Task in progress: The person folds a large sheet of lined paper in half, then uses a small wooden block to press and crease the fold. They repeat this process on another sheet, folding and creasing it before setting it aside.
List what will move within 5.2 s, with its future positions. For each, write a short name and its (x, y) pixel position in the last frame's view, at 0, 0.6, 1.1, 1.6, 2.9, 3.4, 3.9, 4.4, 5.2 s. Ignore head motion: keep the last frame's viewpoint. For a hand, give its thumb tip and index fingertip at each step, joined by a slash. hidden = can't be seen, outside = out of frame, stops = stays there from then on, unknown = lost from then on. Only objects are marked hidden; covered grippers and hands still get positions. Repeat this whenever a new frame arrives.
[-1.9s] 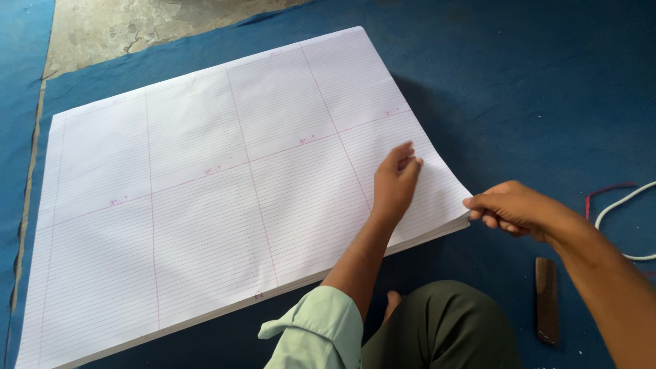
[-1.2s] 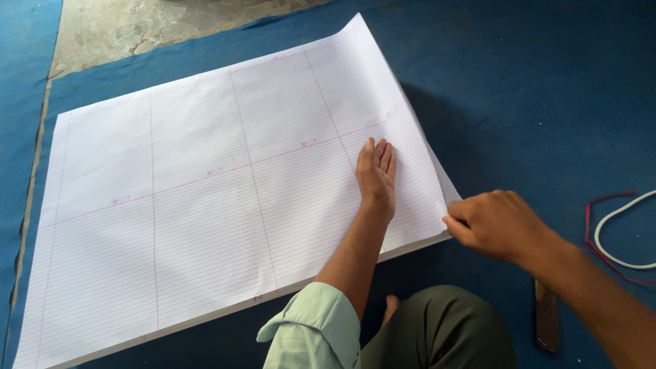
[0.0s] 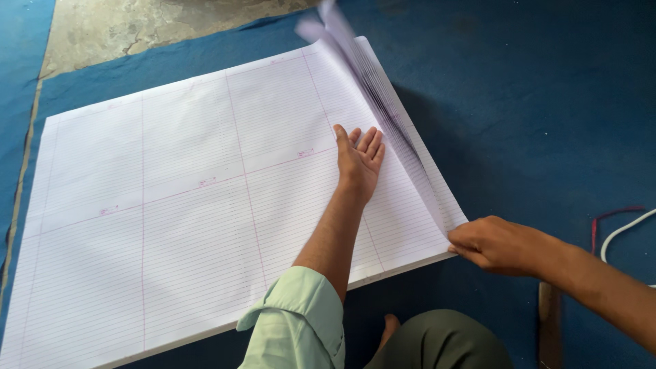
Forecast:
large lined paper sheets: (226, 179) (240, 177) (226, 178) (218, 179) (216, 178) (214, 176) (215, 176) (221, 179) (220, 179)
left hand: (337, 130)/(359, 131) (365, 124)/(369, 125) (391, 127)/(369, 121) (391, 131)/(370, 123) (386, 131)/(390, 139) (384, 131)/(373, 127) (379, 124)/(385, 119) (398, 132)/(386, 128) (392, 138)/(391, 130)

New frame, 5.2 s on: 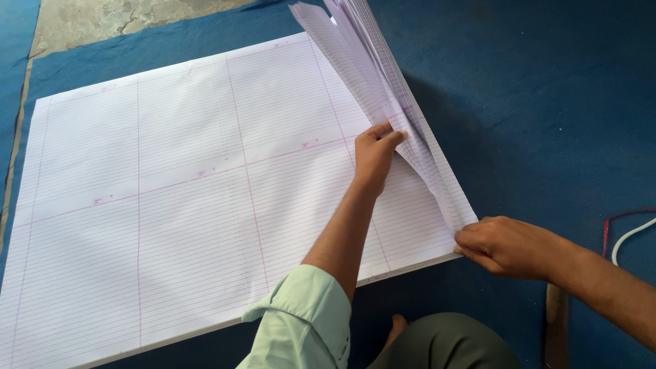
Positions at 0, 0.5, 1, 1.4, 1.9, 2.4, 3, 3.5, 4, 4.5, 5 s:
left hand: (404, 134)/(403, 125) (406, 127)/(402, 136) (407, 128)/(401, 141) (409, 127)/(403, 142) (410, 124)/(404, 139) (409, 125)/(402, 138) (399, 123)/(405, 128) (415, 127)/(400, 125) (411, 128)/(398, 124) (406, 135)/(399, 125) (401, 126)/(406, 124)

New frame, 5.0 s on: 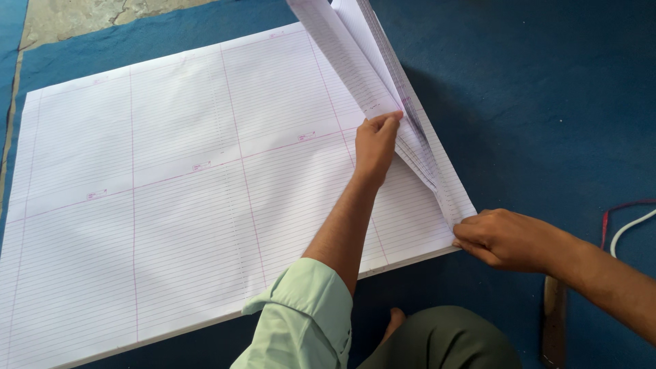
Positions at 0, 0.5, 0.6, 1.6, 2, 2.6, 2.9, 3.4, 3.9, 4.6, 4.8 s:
large lined paper sheets: (223, 163) (223, 162) (223, 162) (224, 159) (237, 157) (236, 155) (248, 167) (237, 179) (174, 204) (142, 212) (137, 210)
left hand: (397, 116)/(402, 114) (408, 115)/(402, 116) (406, 116)/(403, 116) (407, 116)/(401, 127) (424, 115)/(362, 88) (396, 105)/(385, 101) (401, 118)/(401, 116) (397, 127)/(395, 144) (277, 160)/(275, 165) (147, 206)/(149, 208) (121, 218)/(117, 220)
right hand: (456, 248)/(471, 254) (457, 247)/(472, 254) (457, 247)/(473, 254) (439, 126)/(435, 137) (444, 113)/(428, 129) (444, 146)/(450, 155) (447, 157)/(451, 166) (412, 145)/(421, 153) (283, 187)/(291, 190) (157, 228)/(173, 215) (180, 211)/(182, 193)

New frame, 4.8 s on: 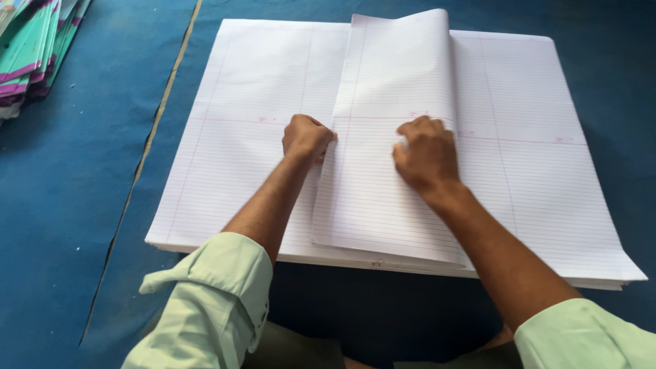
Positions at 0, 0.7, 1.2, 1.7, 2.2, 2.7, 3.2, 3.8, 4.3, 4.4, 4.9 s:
large lined paper sheets: (354, 133) (303, 136) (272, 137) (264, 139) (265, 136) (255, 143) (252, 141) (222, 147) (210, 146) (206, 144) (192, 145)
left hand: (334, 136)/(325, 137) (236, 134)/(226, 133) (186, 131)/(177, 130) (173, 131)/(166, 129) (175, 131)/(168, 134) (159, 141)/(154, 140) (154, 132)/(160, 114) (271, 154)/(277, 141) (254, 152)/(257, 159) (249, 149)/(252, 157) (238, 139)/(244, 153)
right hand: (397, 146)/(400, 132) (355, 152)/(389, 111) (324, 150)/(357, 109) (317, 150)/(346, 113) (338, 123)/(357, 102) (331, 135)/(351, 109) (316, 144)/(334, 115) (294, 144)/(313, 117) (321, 128)/(320, 137) (330, 134)/(330, 145) (372, 156)/(389, 175)

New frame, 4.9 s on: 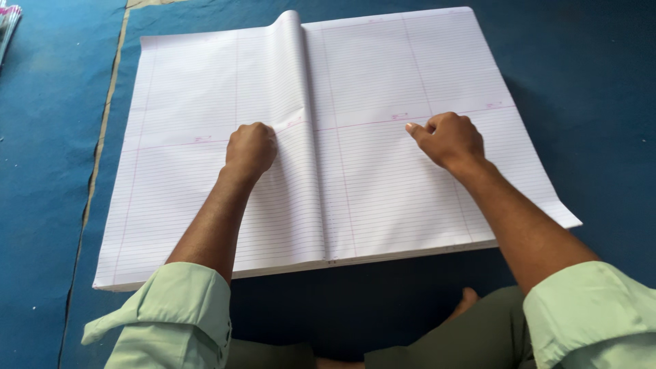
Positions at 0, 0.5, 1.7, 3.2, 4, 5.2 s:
large lined paper sheets: (220, 146) (216, 146) (214, 145) (220, 145) (228, 147) (237, 146)
small dark wooden block: hidden (614, 338) (614, 338) (552, 138) (369, 136) (344, 108)
left hand: (265, 133)/(273, 146) (273, 126)/(266, 153) (264, 140)/(263, 130) (265, 154)/(273, 135) (285, 164)/(291, 119) (296, 173)/(301, 125)
right hand: (407, 127)/(426, 143) (498, 148)/(509, 172) (580, 275)/(610, 278) (517, 137)/(515, 121) (364, 141)/(355, 129) (341, 120)/(322, 101)

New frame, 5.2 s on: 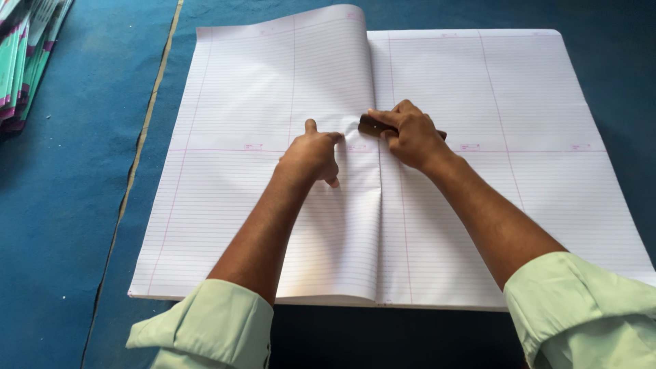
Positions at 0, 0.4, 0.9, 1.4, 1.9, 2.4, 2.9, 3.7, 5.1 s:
small dark wooden block: (400, 129) (395, 92) (389, 59) (384, 35) (389, 54) (390, 101) (397, 163) (411, 249) hidden
left hand: (332, 187)/(341, 135) (333, 187)/(343, 137) (329, 189)/(342, 139) (319, 175)/(341, 137) (325, 185)/(341, 137) (331, 187)/(339, 136) (335, 180)/(329, 142) (338, 181)/(330, 166) (251, 153)/(242, 155)
right hand: (385, 135)/(367, 113) (377, 98)/(370, 73) (372, 56)/(371, 31) (372, 33)/(379, 11) (370, 51)/(370, 27) (368, 102)/(358, 80) (379, 169)/(359, 148) (397, 265)/(372, 252) (466, 170)/(471, 162)

